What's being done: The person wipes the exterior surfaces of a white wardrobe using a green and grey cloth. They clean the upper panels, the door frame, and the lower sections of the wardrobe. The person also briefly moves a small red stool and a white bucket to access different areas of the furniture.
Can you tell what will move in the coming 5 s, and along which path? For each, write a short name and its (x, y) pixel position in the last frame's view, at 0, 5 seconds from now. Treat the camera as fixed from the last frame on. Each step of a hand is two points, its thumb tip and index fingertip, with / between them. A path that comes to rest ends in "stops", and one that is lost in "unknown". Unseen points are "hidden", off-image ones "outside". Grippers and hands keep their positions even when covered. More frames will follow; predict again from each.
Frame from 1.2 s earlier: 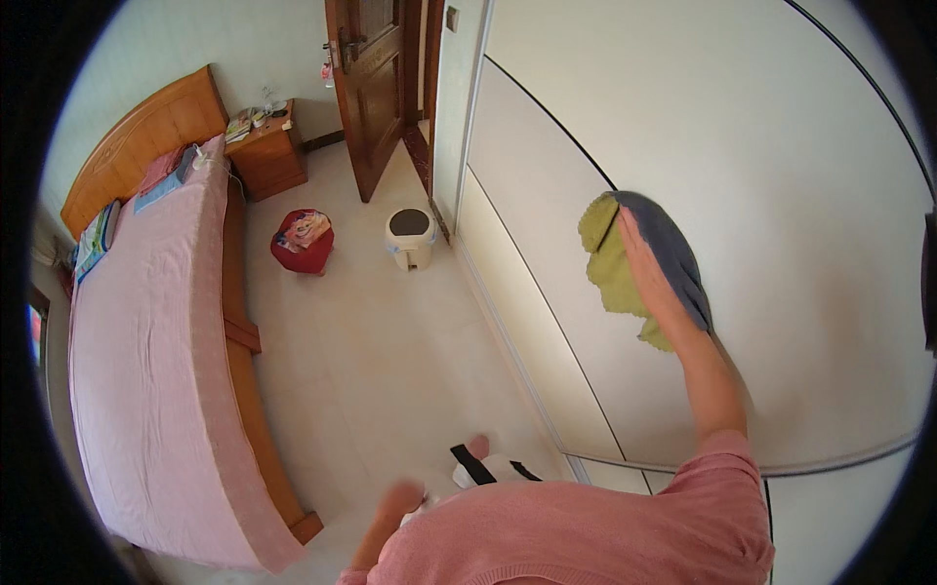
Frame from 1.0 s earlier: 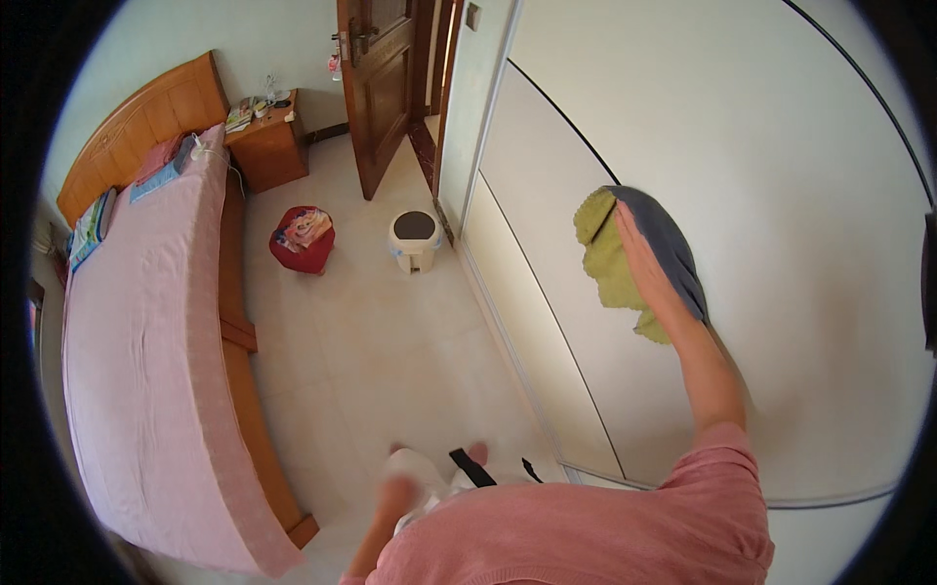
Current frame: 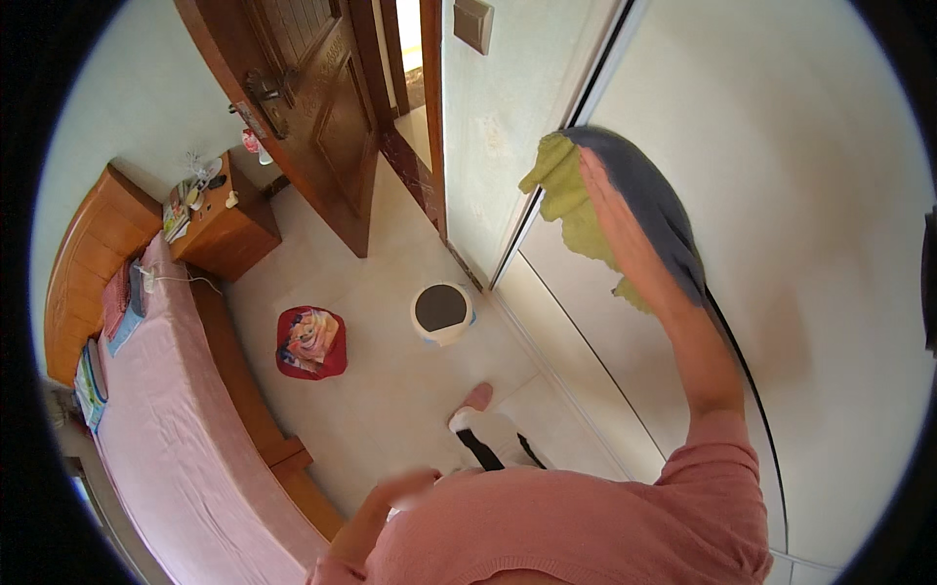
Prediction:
green and grey cloth: (615, 212) (566, 287)
left hand: (444, 484)/(445, 482) (361, 390)/(361, 396)
right hand: (600, 211)/(586, 173) (583, 287)/(571, 262)

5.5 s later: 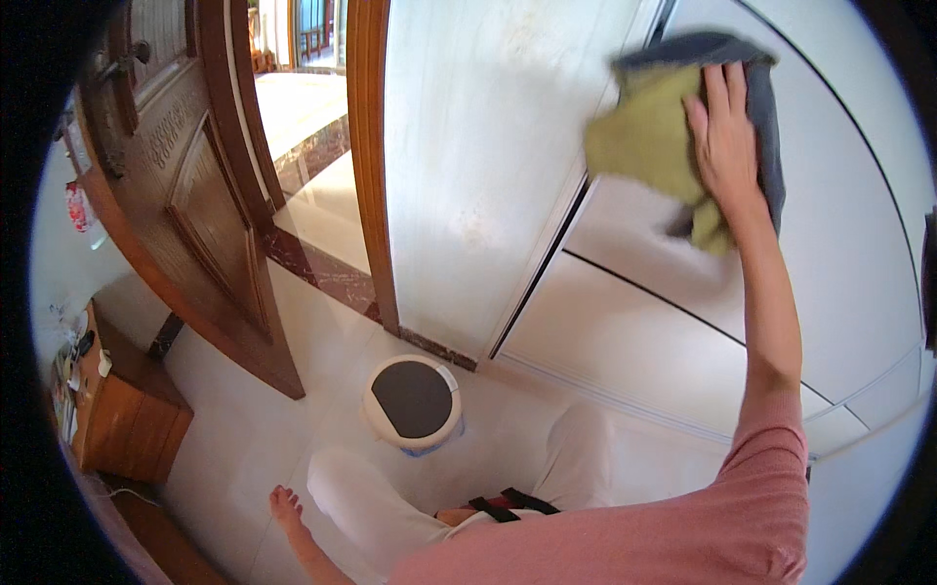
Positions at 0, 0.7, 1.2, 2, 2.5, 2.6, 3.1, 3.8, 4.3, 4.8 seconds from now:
green and grey cloth: (681, 132) (652, 23) outside outside outside outside (537, 2) (420, 7) outside (618, 58)
left hand: (281, 485)/(283, 484) (382, 340)/(386, 330) (373, 325)/(377, 320) (365, 320)/(369, 317) (357, 320)/(361, 317) (353, 318)/(357, 315) (351, 320)/(355, 316) (335, 318)/(339, 314) (329, 324)/(334, 320) (339, 325)/(344, 322)
right hand: (689, 107)/(695, 67) outside outside outside outside outside outside outside outside (590, 7)/outside

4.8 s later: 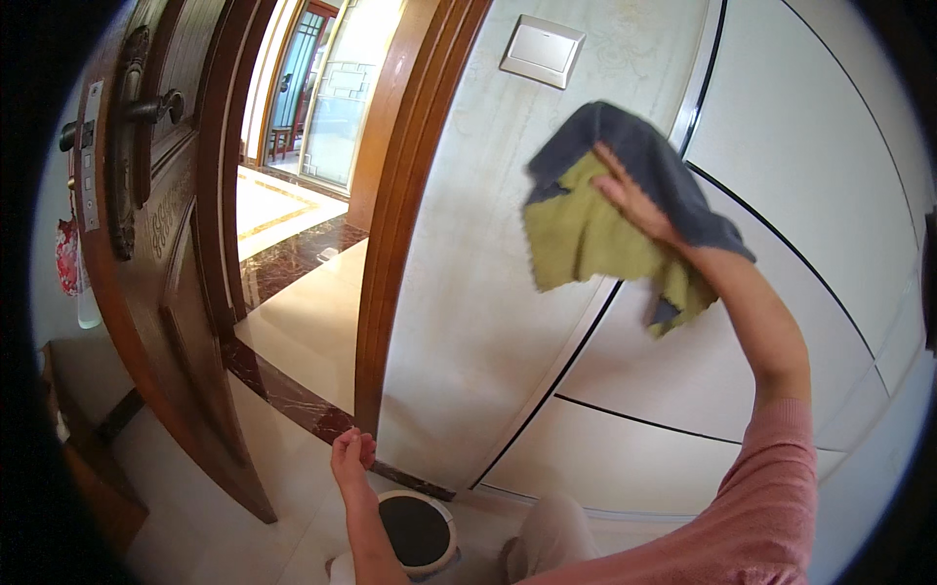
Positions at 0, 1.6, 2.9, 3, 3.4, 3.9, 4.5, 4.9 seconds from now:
green and grey cloth: (622, 212) (440, 327) (599, 283) (599, 278) (600, 287) (496, 253) (496, 407) (602, 264)
brown wooden door: (164, 263) (164, 263) (181, 329) (172, 326) (170, 355) (153, 356) (122, 269) (122, 269)
left hand: (354, 434)/(358, 432) (325, 445)/(331, 440) (199, 434)/(170, 418) (193, 424)/(159, 411) (177, 413)/(137, 397) (98, 412)/(75, 403) (155, 497)/(150, 485) outside
right hand: (607, 170)/(603, 122) (430, 312)/(417, 269) (588, 241)/(592, 198) (590, 241)/(594, 200) (596, 245)/(600, 199) (470, 213)/(477, 167) (476, 408)/(461, 380) (602, 261)/(612, 215)

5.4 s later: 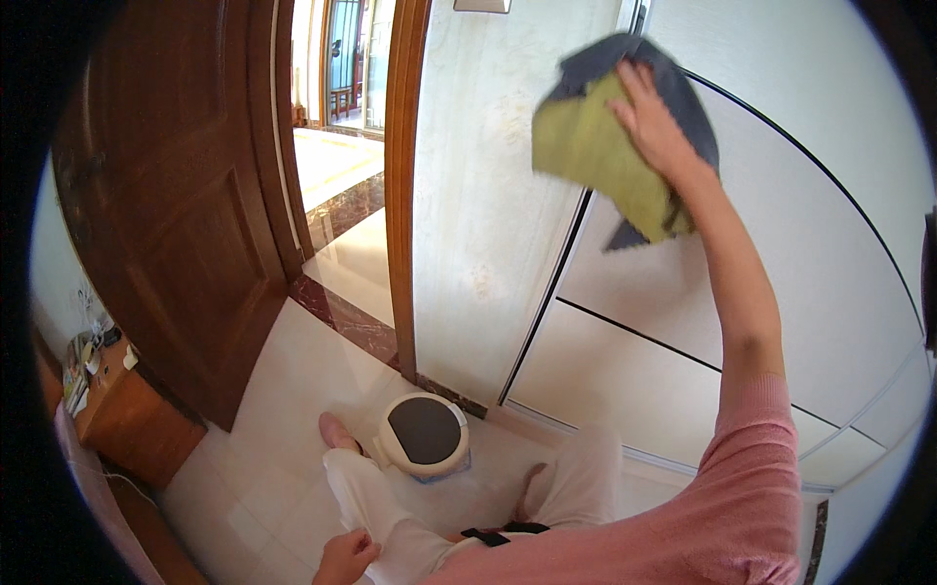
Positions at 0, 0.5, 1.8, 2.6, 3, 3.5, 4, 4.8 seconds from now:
green and grey cloth: (622, 139) (630, 234) (731, 212) (707, 224) (578, 152) (441, 206) (434, 171) (435, 351)
left hand: (377, 546)/(366, 549) (381, 532)/(371, 534) (576, 474)/(563, 472) (413, 440)/(415, 442) (380, 439)/(376, 439) (394, 459)/(381, 455) (385, 450)/(374, 444) (349, 439)/(339, 429)
right hand: (608, 110)/(616, 71) (610, 220)/(614, 186) (712, 168)/(716, 180) (707, 206)/(716, 197) (544, 105)/(546, 67) (409, 209)/(399, 188) (421, 152)/(412, 126) (411, 357)/(407, 348)

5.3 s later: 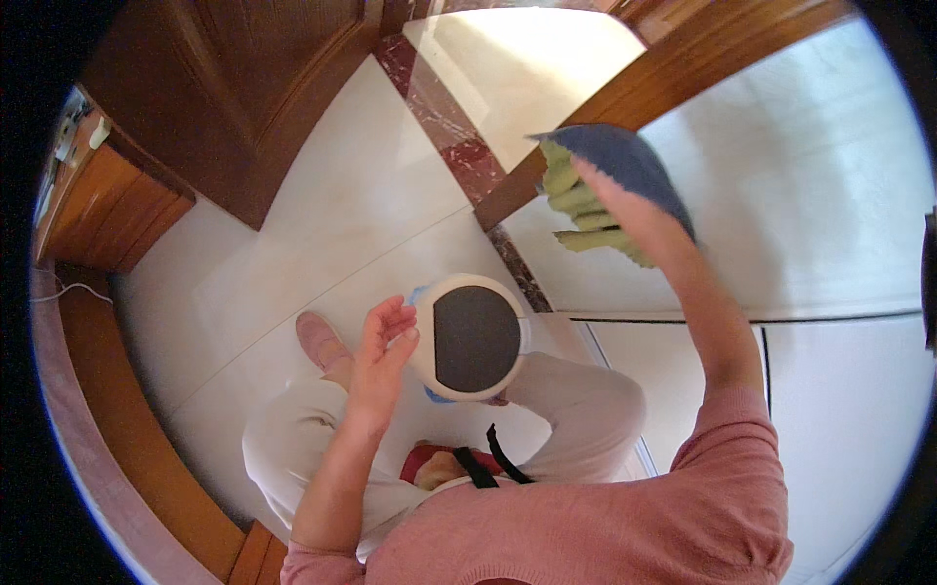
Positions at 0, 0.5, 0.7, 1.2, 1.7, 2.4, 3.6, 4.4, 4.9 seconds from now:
green and grey cloth: (612, 187) (683, 238) (638, 277) hidden (696, 24) (520, 191) (521, 195) (579, 98) (482, 205)
brown wooden door: (234, 80) (234, 80) (234, 80) (234, 80) (234, 80) (233, 103) (219, 86) hidden hidden
left hand: (411, 331)/(404, 298) (635, 339)/(627, 279) (662, 308)/(658, 265) (439, 230)/(442, 223) (188, 140)/(150, 159) (125, 94)/(94, 108) unknown
right hand: (586, 179)/(578, 160) (781, 201)/(753, 172) (724, 298)/(707, 253) unknown

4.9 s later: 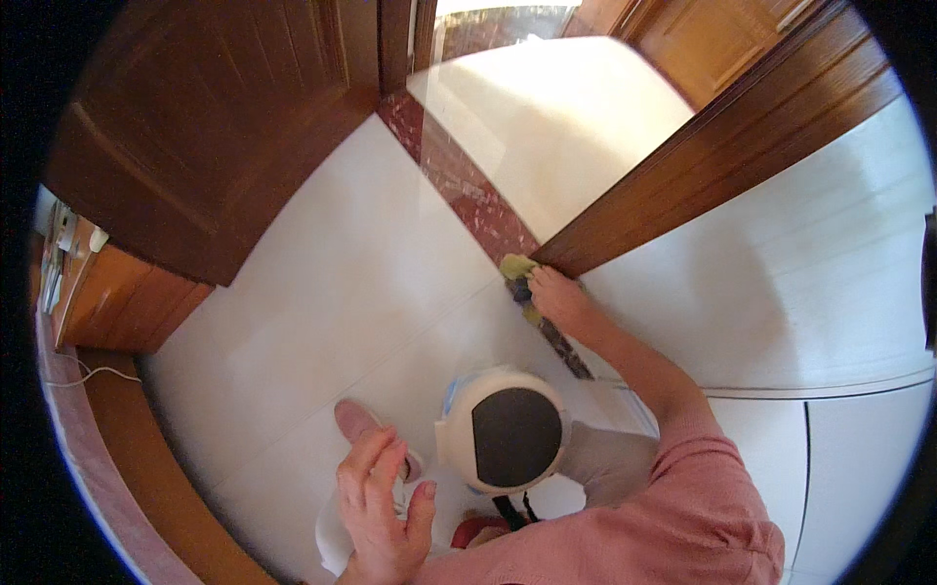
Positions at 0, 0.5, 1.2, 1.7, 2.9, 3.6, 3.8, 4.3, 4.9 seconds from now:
green and grey cloth: (520, 282) hidden hidden (771, 218) hidden (855, 275) hidden (671, 237) (727, 332)
brown wooden door: (220, 117) (220, 117) (220, 117) (220, 117) (220, 117) (220, 117) (220, 117) (220, 117) (216, 142)
left hand: (425, 483)/(396, 444) (418, 458)/(399, 431) (356, 353)/(351, 338) (354, 325)/(352, 305) (348, 327)/(346, 305) (312, 342)/(315, 316) (320, 342)/(323, 315) (316, 337)/(318, 313) (93, 170)/(62, 188)
right hand: (548, 298)/(545, 292) (891, 180)/(896, 148) unknown

